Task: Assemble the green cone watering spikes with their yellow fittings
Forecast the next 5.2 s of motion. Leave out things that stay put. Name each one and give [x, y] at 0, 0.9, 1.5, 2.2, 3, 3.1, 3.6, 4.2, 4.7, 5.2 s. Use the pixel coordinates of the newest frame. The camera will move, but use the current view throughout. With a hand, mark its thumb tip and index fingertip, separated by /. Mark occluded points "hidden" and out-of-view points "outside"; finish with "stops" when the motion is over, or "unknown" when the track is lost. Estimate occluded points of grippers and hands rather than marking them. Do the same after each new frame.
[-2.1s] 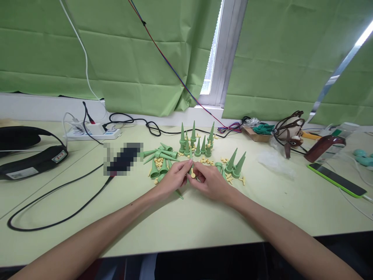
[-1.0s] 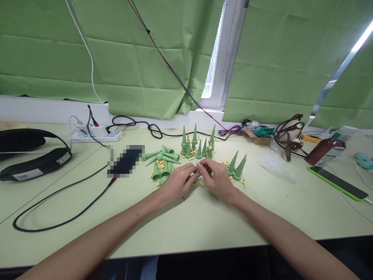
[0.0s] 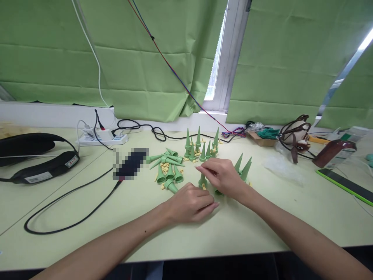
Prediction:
green cone watering spike: [203, 180] [224, 152] [220, 153] hidden hidden hidden [220, 152] stops
small yellow fitting: [204, 187] [225, 156] [222, 158] hidden hidden hidden hidden hidden hidden hidden
green cone watering spike: [175, 159] [175, 159] [175, 159] [175, 159] [175, 159] [175, 159] [175, 159] [174, 159] [175, 159] [195, 163]
left hand: [216, 203]/[204, 210] [216, 203]/[204, 211] [216, 204]/[204, 212] [216, 205]/[204, 211] [216, 206]/[204, 212] [216, 206]/[204, 212] [216, 206]/[204, 212] [214, 206]/[203, 212] [195, 171]/[187, 182] [170, 146]/[171, 150]
right hand: [199, 167]/[208, 179] [224, 139]/[227, 147] [223, 137]/[226, 144] [207, 144]/[204, 148] [205, 145]/[201, 144] unknown

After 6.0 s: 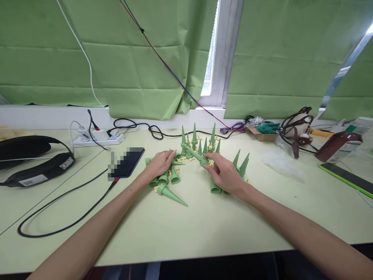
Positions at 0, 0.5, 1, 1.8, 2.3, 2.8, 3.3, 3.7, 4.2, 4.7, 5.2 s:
green cone watering spike: [197, 156] [196, 158] [196, 159] [196, 160] [197, 161] [196, 161] [199, 154] [190, 154] [181, 156] [184, 162] [193, 171]
green cone watering spike: [149, 161] hidden hidden hidden hidden hidden [160, 154] stops
left hand: [177, 152]/[175, 160] [172, 148]/[173, 150] [179, 146]/[177, 143] [176, 149]/[173, 152] [167, 153]/[161, 157] [172, 149]/[169, 156] [195, 151]/[200, 152] [194, 156]/[192, 156] [185, 157]/[182, 159] [188, 161]/[181, 167] [196, 173]/[188, 178]
right hand: [207, 166]/[204, 159] [206, 168]/[203, 160] [206, 170]/[203, 161] [206, 171]/[202, 162] [206, 172]/[202, 163] [206, 171]/[202, 163] [208, 167]/[206, 159] [204, 170]/[202, 161] [187, 195]/[193, 196] [187, 190]/[195, 195] [215, 164]/[208, 161]

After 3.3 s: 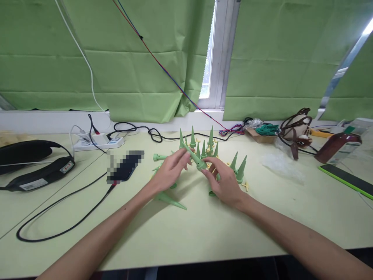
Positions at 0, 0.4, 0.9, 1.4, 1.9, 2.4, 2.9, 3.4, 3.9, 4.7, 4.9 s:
green cone watering spike: [195, 158] [186, 158] [178, 159] [181, 166] [190, 174] stops
left hand: [191, 155]/[196, 155] [190, 159]/[189, 160] [181, 161]/[178, 163] [185, 165]/[178, 171] [193, 177]/[185, 182] [191, 177]/[186, 182] [192, 178]/[187, 183] [191, 178]/[187, 182] [191, 177]/[188, 182] [193, 179]/[187, 183] [194, 179]/[187, 184]
right hand: [204, 171]/[202, 162] [201, 174]/[198, 165] [183, 199]/[190, 200] [183, 194]/[192, 199] [213, 167]/[206, 164] [213, 168]/[208, 163] [208, 169]/[206, 164] [207, 170]/[204, 165] [206, 170]/[203, 167] [203, 170]/[204, 174] [202, 172]/[204, 175]

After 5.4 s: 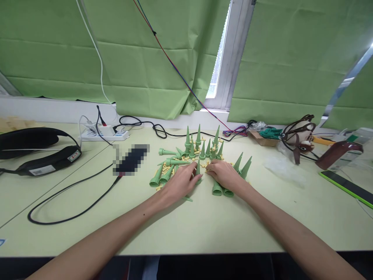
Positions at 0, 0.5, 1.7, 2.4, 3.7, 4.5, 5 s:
left hand: [201, 175]/[196, 176] [203, 172]/[201, 170] [203, 174]/[203, 177] [202, 174]/[201, 177] [201, 165]/[193, 172] [203, 169]/[197, 174] [203, 170]/[199, 174]
right hand: [208, 171]/[210, 174] [210, 168]/[209, 171] [208, 171]/[209, 165] [207, 173]/[209, 179] [209, 169]/[208, 172] [208, 171]/[208, 175] [208, 171]/[209, 176]

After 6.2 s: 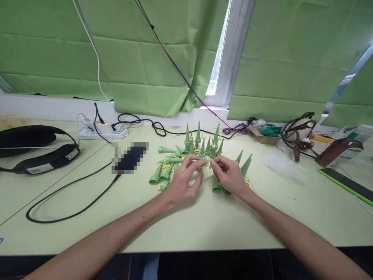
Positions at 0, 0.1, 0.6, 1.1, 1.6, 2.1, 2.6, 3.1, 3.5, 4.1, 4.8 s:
left hand: [202, 175]/[209, 165] [201, 172]/[206, 161] [202, 165]/[198, 177] [205, 168]/[199, 176] [206, 173]/[201, 172] [199, 172]/[207, 168] [197, 167]/[201, 161] [197, 159]/[199, 167] [203, 161]/[200, 179] [206, 169]/[200, 175] [203, 172]/[207, 168]

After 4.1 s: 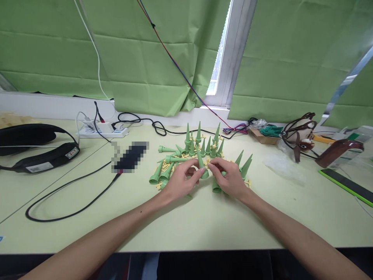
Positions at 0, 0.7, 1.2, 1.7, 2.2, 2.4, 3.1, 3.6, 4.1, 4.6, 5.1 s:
left hand: [206, 169]/[200, 174] [204, 172]/[207, 168] [203, 166]/[200, 179] [204, 166]/[197, 181] [208, 174]/[204, 167] [206, 174]/[204, 167] [200, 168]/[200, 165] [199, 162]/[196, 184] [208, 174]/[206, 171] [205, 173]/[205, 169] [200, 173]/[207, 167]

